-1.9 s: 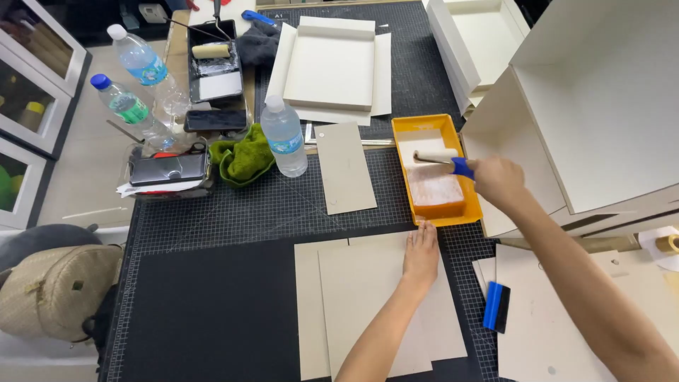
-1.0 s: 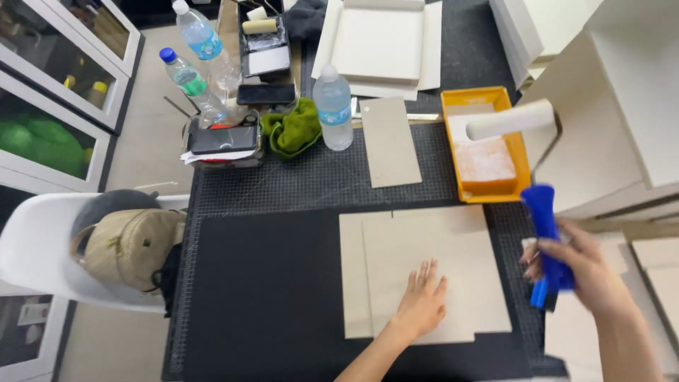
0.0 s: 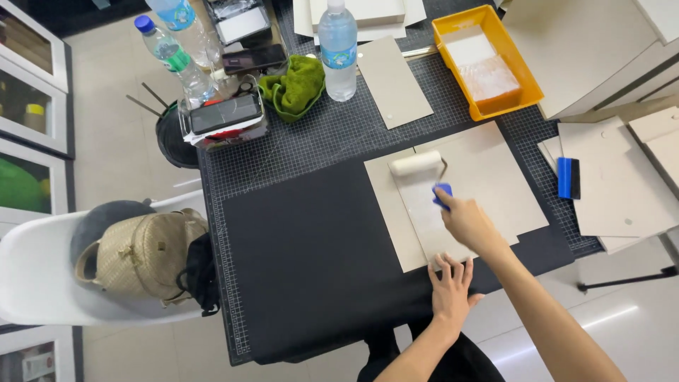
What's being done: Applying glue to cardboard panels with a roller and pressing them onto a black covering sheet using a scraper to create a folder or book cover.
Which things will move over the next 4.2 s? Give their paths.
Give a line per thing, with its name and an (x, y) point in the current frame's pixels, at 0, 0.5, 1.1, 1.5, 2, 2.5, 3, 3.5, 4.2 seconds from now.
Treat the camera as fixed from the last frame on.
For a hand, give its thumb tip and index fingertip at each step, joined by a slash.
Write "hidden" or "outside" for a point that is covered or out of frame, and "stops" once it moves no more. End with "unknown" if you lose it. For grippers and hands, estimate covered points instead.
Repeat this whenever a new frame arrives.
paint roller with blue handle: (440, 187) (454, 201) (513, 239) (500, 207) (488, 184) (539, 248) (514, 196) (487, 162) (543, 273)
left hand: (482, 294)/(469, 257) (485, 295)/(472, 257) (484, 297)/(471, 257) (484, 298)/(471, 257) (484, 297)/(472, 257) (484, 297)/(472, 257) (485, 298)/(472, 258) (482, 299)/(470, 261) (484, 296)/(456, 266)
right hand: (445, 208)/(436, 190) (465, 220)/(451, 203) (527, 262)/(513, 239) (505, 223)/(496, 211) (495, 197)/(480, 185) (557, 275)/(541, 249) (532, 217)/(511, 199) (497, 181)/(486, 164) (559, 306)/(542, 273)

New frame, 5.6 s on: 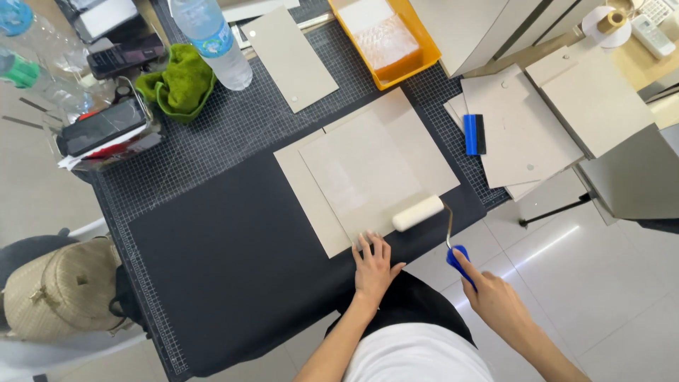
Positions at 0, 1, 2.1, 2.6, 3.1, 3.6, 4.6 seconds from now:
paint roller with blue handle: (453, 249) (379, 191) (352, 180) (396, 257) (375, 220) (405, 266) (400, 259)
left hand: (404, 262)/(378, 235) (409, 264)/(382, 235) (406, 262)/(379, 237) (361, 262)/(360, 249) (326, 164)/(334, 160) (317, 166)/(331, 172) (322, 166)/(329, 162)
right hand: (462, 281)/(456, 249) (394, 223)/(377, 194) (365, 200)/(353, 182) (408, 291)/(396, 262) (387, 252)/(378, 225) (417, 302)/(405, 268) (412, 294)/(400, 263)

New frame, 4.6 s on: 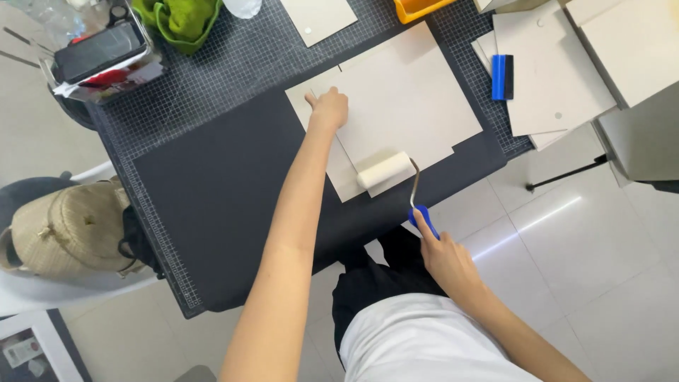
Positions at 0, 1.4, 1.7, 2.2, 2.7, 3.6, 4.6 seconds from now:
paint roller with blue handle: (415, 208) (442, 200) (443, 206) (436, 194) (432, 209) (414, 205) (419, 212)
right hand: (426, 243)/(415, 211) (451, 234)/(442, 203) (450, 240)/(445, 209) (444, 227)/(439, 196) (441, 244)/(433, 215) (422, 240)/(414, 209) (428, 247)/(418, 216)

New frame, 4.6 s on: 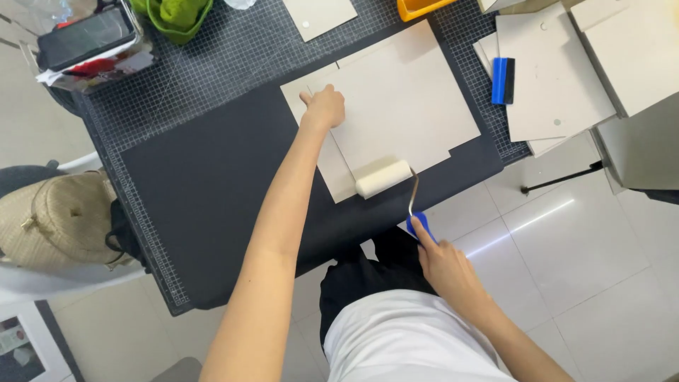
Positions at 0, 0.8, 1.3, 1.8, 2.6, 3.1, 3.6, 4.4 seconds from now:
paint roller with blue handle: (414, 215) (360, 74) (447, 207) (405, 63) (467, 199) outside (465, 2) (465, 2)
large beige cardboard panel: (377, 125) (377, 125) (377, 125) (377, 125) (377, 125) (377, 125) (381, 123) (370, 80)
left hand: (333, 110)/(338, 105) (357, 193)/(364, 181) (354, 197)/(367, 177) (364, 198)/(371, 181) (363, 204)/(370, 179) (359, 203)/(370, 179) (356, 182)/(344, 165) (290, 169)/(284, 154)
right hand: (421, 252)/(413, 220) (364, 108)/(358, 83) (460, 240)/(452, 210) (411, 92)/(403, 68) (477, 230)/(473, 198) (472, 20)/outside (449, 106)/(436, 89) (423, 59)/(441, 49)

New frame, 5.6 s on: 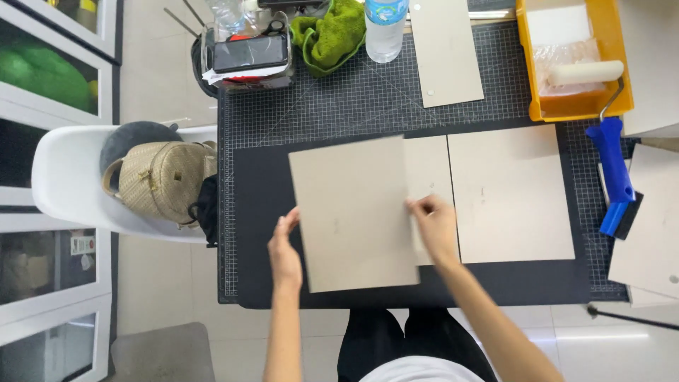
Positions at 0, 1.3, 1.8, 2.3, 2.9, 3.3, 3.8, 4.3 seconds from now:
large beige cardboard panel: (354, 214) (345, 203) stops
left hand: (284, 218)/(298, 208) (281, 195)/(295, 190) (287, 199)/(296, 191) (291, 201)/(297, 193) (293, 205)/(297, 195) (295, 208)/(297, 196) stops
right hand: (408, 202)/(411, 210) (388, 186)/(391, 200) stops

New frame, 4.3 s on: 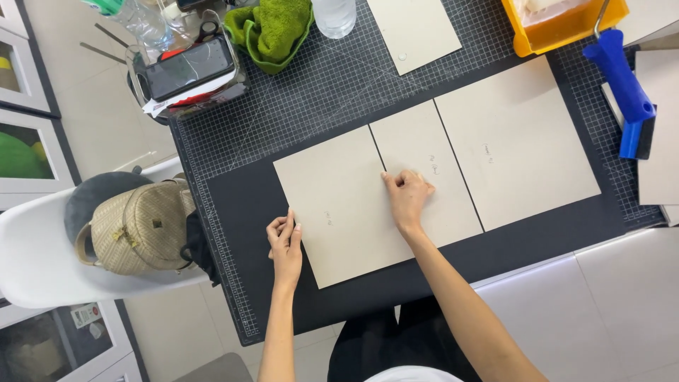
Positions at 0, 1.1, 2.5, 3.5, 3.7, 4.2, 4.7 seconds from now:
left hand: (298, 228)/(291, 213) (301, 230)/(291, 211) (310, 237)/(293, 212) (302, 177)/(283, 151) stops
right hand: (383, 175)/(390, 189) (386, 180)/(394, 187) (403, 253)/(417, 224) (406, 251)/(417, 250) (407, 251)/(415, 254) (408, 251)/(416, 256) (405, 249)/(425, 250)

